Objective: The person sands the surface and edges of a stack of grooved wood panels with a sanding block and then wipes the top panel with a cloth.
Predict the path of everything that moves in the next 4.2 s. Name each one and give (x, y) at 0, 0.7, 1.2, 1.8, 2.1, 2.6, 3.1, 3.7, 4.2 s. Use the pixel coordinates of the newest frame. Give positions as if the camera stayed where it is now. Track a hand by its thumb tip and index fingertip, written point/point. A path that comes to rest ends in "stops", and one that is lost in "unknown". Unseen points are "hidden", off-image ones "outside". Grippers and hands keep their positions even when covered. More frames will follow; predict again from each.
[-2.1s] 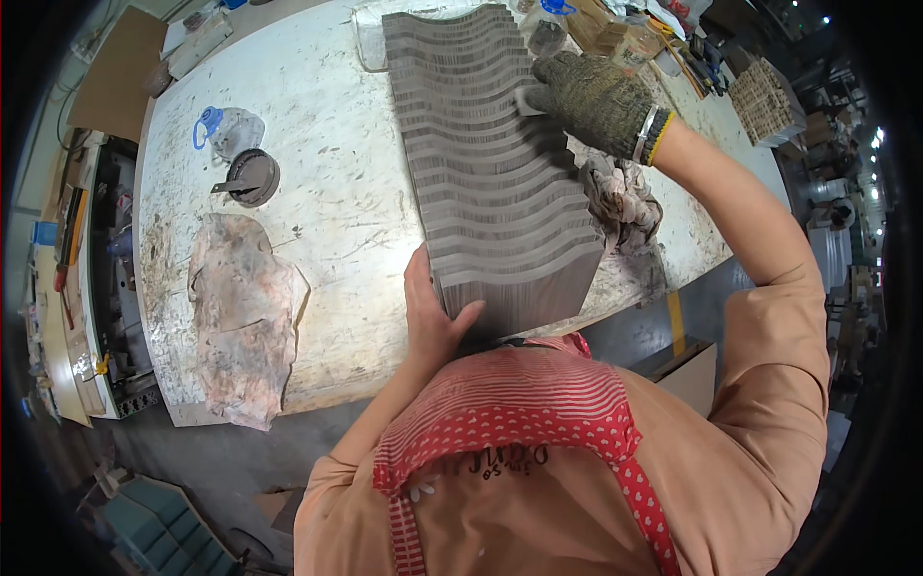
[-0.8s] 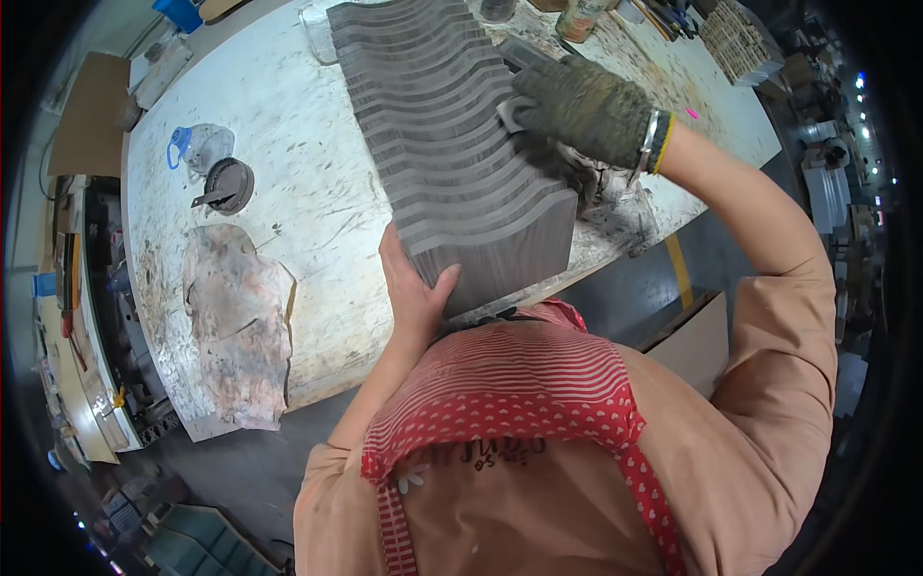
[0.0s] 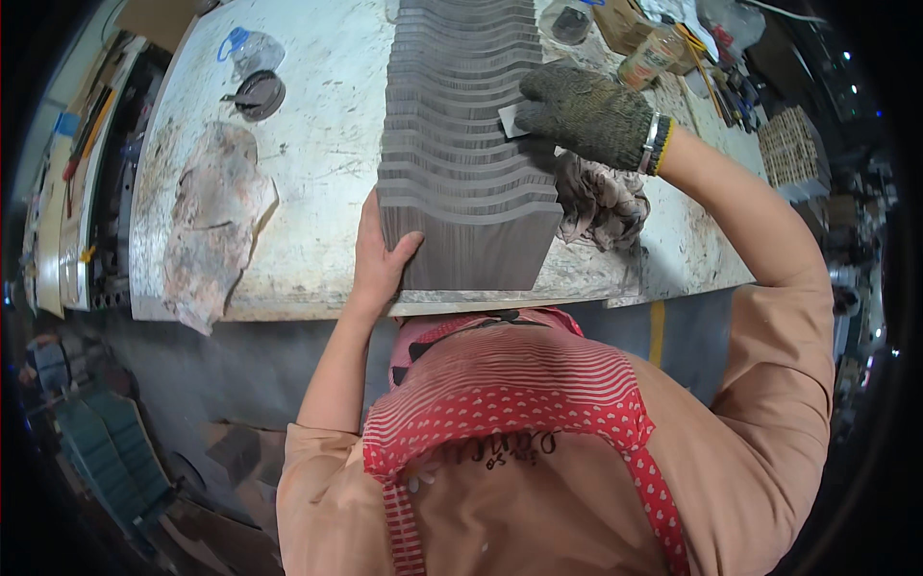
small grey sanding block: (515, 120) (509, 123) (511, 124) (574, 59) (553, 148) (569, 162) (514, 159) (218, 166) (206, 195)
left hand: (420, 235)/(386, 185) (418, 229)/(383, 185) (418, 229)/(382, 191) (407, 233)/(374, 197) (403, 233)/(373, 201) (401, 232)/(375, 200) (420, 232)/(382, 188) (444, 265)/(411, 191) (443, 251)/(408, 184)
right hand: (538, 135)/(523, 124) (523, 133)/(516, 119) (529, 139)/(527, 126) (568, 82)/(562, 55) (575, 163)/(565, 146) (582, 192)/(570, 166) (545, 186)/(534, 148) (244, 159)/(239, 131) (267, 141)/(241, 126)

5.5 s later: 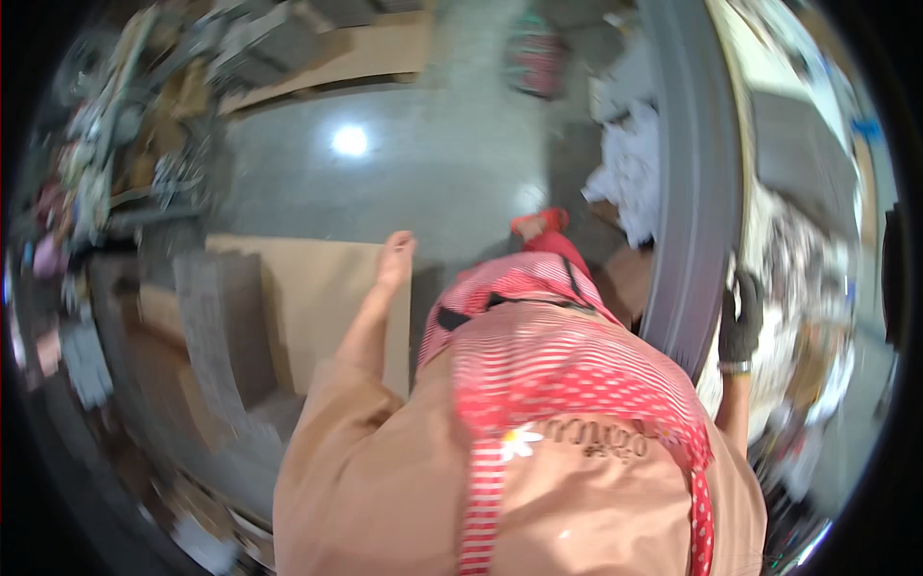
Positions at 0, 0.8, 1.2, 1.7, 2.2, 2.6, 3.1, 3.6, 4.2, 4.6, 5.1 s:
left hand: (410, 243)/(406, 236) (387, 376)/(386, 368) (404, 429)/(400, 417) (381, 467)/(379, 459) (395, 482)/(391, 471) (437, 508)/(435, 503) (446, 530)/(441, 523) (435, 537)/(430, 532) (465, 552)/(462, 547) (470, 555)/(466, 549) (459, 548)/(454, 542)
right hand: (731, 293)/(736, 268) (647, 492)/(662, 486) (619, 515)/(641, 509) (609, 517)/(629, 515) (616, 504)/(633, 501) (610, 514)/(627, 513) (619, 506)/(628, 505) (637, 481)/(645, 474) (606, 514)/(618, 512) (598, 524)/(605, 520) (593, 524)/(599, 516)

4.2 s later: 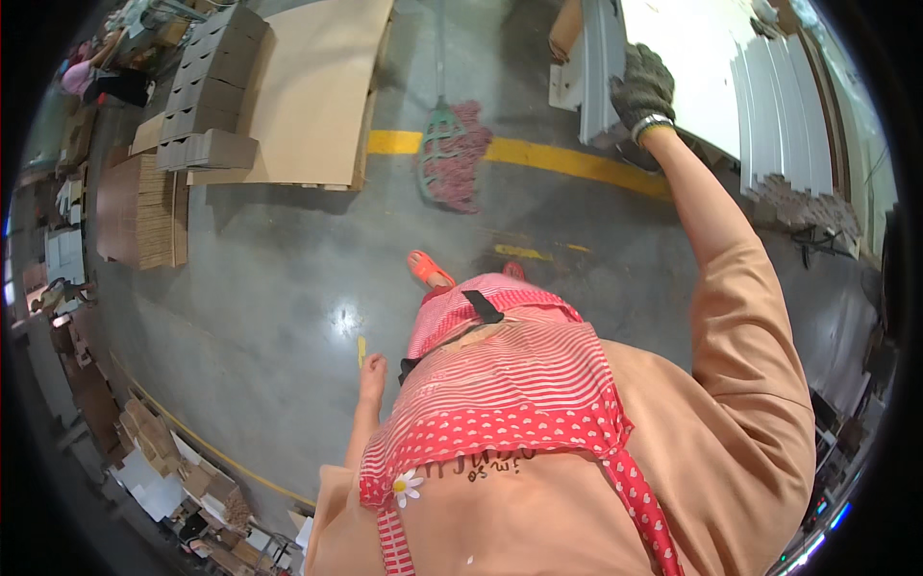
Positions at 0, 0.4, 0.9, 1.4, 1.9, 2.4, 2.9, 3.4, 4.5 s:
left hand: (383, 358)/(381, 353) (385, 343)/(382, 337) (372, 341)/(369, 334) (371, 316)/(367, 310) (302, 209)/(303, 206) (312, 197)/(313, 196) (338, 63)/(338, 68) (316, 60)/(318, 66) outside
right hand: (618, 77)/(628, 47) (609, 75)/(612, 51) (599, 74)/(601, 57) (606, 78)/(609, 59) (628, 96)/(625, 65) (634, 109)/(633, 71) outside outside outside

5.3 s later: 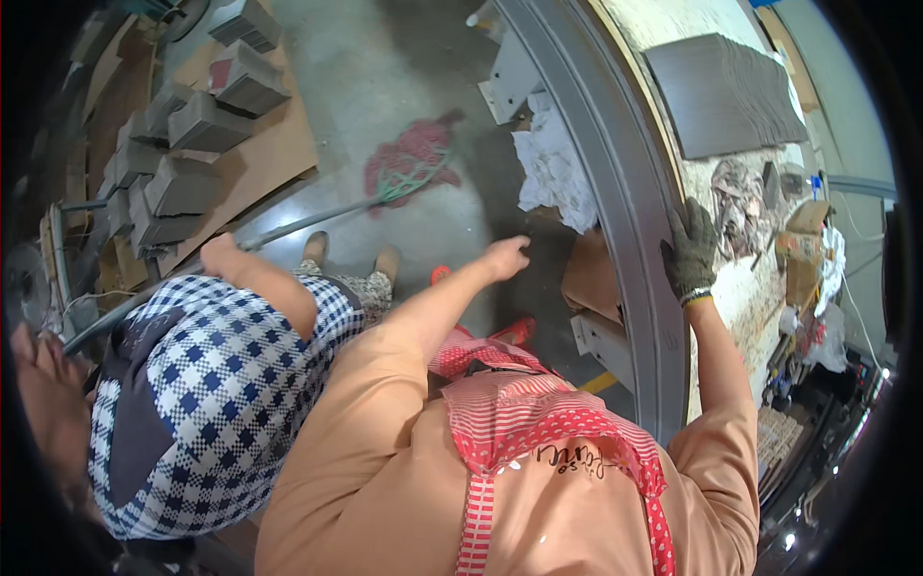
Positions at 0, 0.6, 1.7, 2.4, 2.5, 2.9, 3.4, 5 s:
left hand: (526, 261)/(528, 241) (479, 315)/(478, 299) (467, 311)/(464, 288) (496, 320)/(500, 307) (503, 344)/(507, 331) (503, 337)/(505, 338) (469, 303)/(471, 297) (421, 313)/(422, 312)
right hand: (670, 245)/(676, 208) (669, 240)/(679, 203) (674, 223)/(680, 191) stops

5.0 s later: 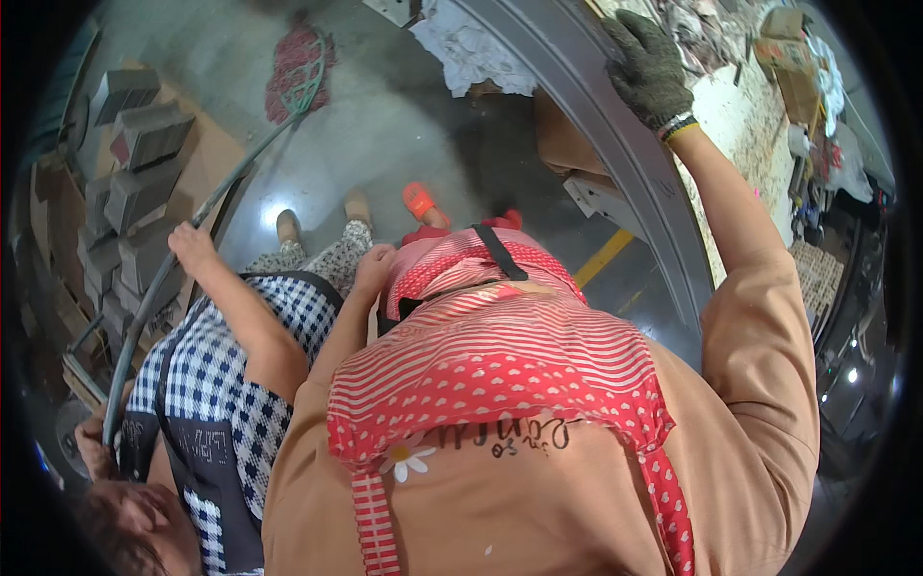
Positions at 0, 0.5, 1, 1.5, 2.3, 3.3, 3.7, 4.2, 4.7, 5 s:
left hand: (393, 252)/(395, 250) (387, 231)/(388, 228) (399, 229)/(399, 227) (401, 175)/(404, 181) (377, 119)/(375, 122) (153, 105)/(144, 123) (374, 71)/(361, 60) (312, 116)/(306, 108) (324, 9)/(331, 4) outside
right hand: (614, 61)/(607, 18) (617, 63)/(610, 18) (624, 62)/(612, 21) (616, 76)/(612, 28) (623, 40)/(623, 2) (627, 57)/(633, 14) (627, 67)/(635, 21) (620, 64)/(629, 23) (617, 68)/(624, 23) (690, 51)/(712, 24)

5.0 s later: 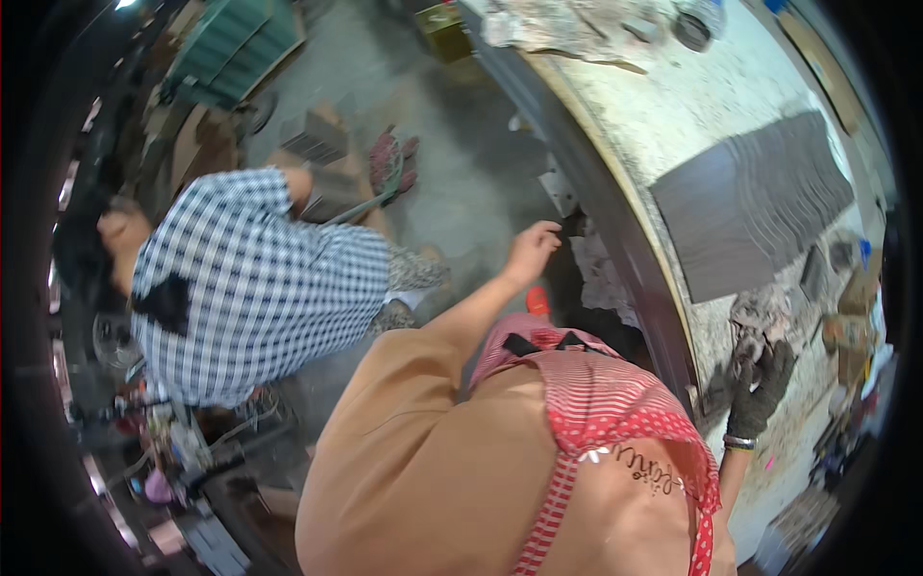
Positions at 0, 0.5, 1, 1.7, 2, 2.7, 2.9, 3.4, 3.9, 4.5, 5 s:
crumpled stained white cloth: (764, 324) (762, 318) (721, 160) (764, 164) (786, 230) (793, 196) (766, 191) (781, 199) (812, 237) (797, 263) (775, 175)
left hand: (549, 238)/(555, 227) (642, 196)/(631, 138) (666, 223)/(672, 206) (686, 222)/(696, 162) (684, 222)/(689, 156) (696, 205)/(709, 152) (694, 200)/(708, 154) (693, 194)/(703, 149) (698, 194)/(704, 148) (700, 194)/(707, 152) (691, 200)/(708, 152)
right hand: (748, 363)/(776, 340) (759, 346)/(773, 336) (693, 201)/(701, 178) (718, 178)/(732, 162) (756, 291)/(757, 268) (764, 232)/(763, 213) (732, 229)/(732, 191) (780, 198)/(782, 181) (784, 261)/(795, 228) (752, 260)/(763, 246) (760, 187)/(770, 148)

